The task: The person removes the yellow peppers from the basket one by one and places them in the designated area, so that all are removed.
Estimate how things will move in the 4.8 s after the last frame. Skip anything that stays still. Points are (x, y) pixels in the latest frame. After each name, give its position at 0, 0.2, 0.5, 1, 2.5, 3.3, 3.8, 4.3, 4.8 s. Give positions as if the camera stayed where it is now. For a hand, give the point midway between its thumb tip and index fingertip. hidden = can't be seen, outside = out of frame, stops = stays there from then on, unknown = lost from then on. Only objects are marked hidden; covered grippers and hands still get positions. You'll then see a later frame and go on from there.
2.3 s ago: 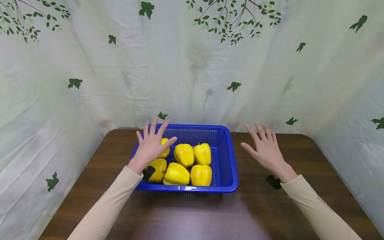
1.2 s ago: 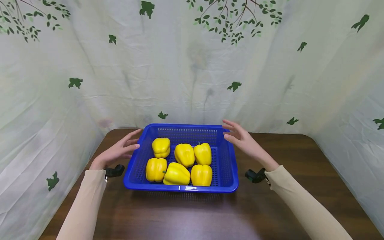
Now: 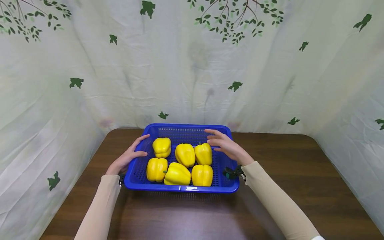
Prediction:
yellow bell pepper: (203, 154) (203, 154) (203, 154) (203, 154) (203, 146) (214, 139) (223, 136) (234, 135) (243, 137)
right hand: (201, 136) (199, 139) (197, 145) (196, 149) (200, 138) (212, 132) (221, 129) (232, 128) (241, 130)

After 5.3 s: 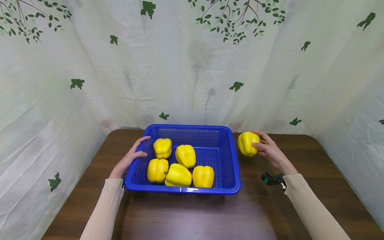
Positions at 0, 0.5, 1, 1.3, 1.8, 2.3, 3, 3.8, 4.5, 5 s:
right hand: (247, 137) (245, 142) (244, 143) (244, 144) (245, 144) (248, 142) (248, 134) (225, 129) (204, 133) (194, 139)

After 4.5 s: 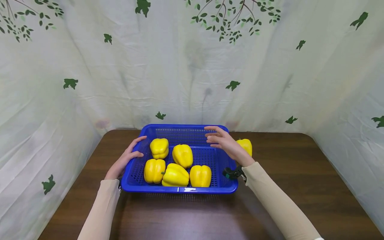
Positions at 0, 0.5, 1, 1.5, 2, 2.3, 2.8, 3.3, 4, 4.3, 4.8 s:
yellow bell pepper: (182, 156) (182, 156) (182, 156) (182, 156) (182, 155) (182, 155) (179, 155) (181, 153) (188, 147) (194, 144) (205, 140)
right hand: (201, 133) (191, 138) (184, 143) (179, 148) (177, 150) (176, 151) (174, 151) (177, 148) (184, 140) (191, 138) (202, 134)

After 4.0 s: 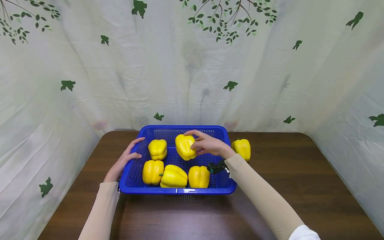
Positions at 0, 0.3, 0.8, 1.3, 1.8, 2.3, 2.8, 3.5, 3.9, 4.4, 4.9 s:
yellow bell pepper: (186, 147) (193, 145) (203, 141) (218, 138) (231, 138) (242, 138) (252, 140) (261, 141) (260, 147) (260, 149) (261, 150)
right hand: (182, 141) (189, 139) (200, 135) (215, 133) (229, 132) (240, 133) (250, 134) (259, 135) (258, 141) (258, 144) (260, 144)

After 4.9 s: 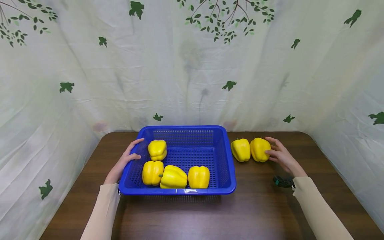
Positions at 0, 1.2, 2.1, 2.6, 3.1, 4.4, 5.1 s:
yellow bell pepper: (199, 177) (199, 177) (199, 177) (199, 177) (199, 177) (198, 177) (198, 165)
right hand: (260, 144) (247, 136) (215, 140) (199, 148) (193, 160) (188, 173) (190, 157)

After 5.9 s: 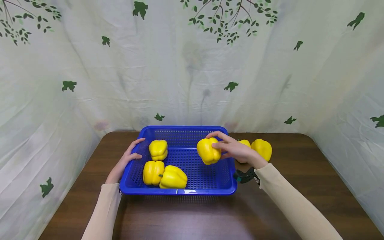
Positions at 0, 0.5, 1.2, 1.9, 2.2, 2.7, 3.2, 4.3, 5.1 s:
yellow bell pepper: (209, 151) (218, 145) (242, 140) (259, 140) (265, 141) (274, 142) (280, 144) (282, 151) (280, 152)
right hand: (204, 142) (214, 136) (239, 131) (257, 132) (262, 131) (272, 133) (278, 136) (279, 143) (278, 143)

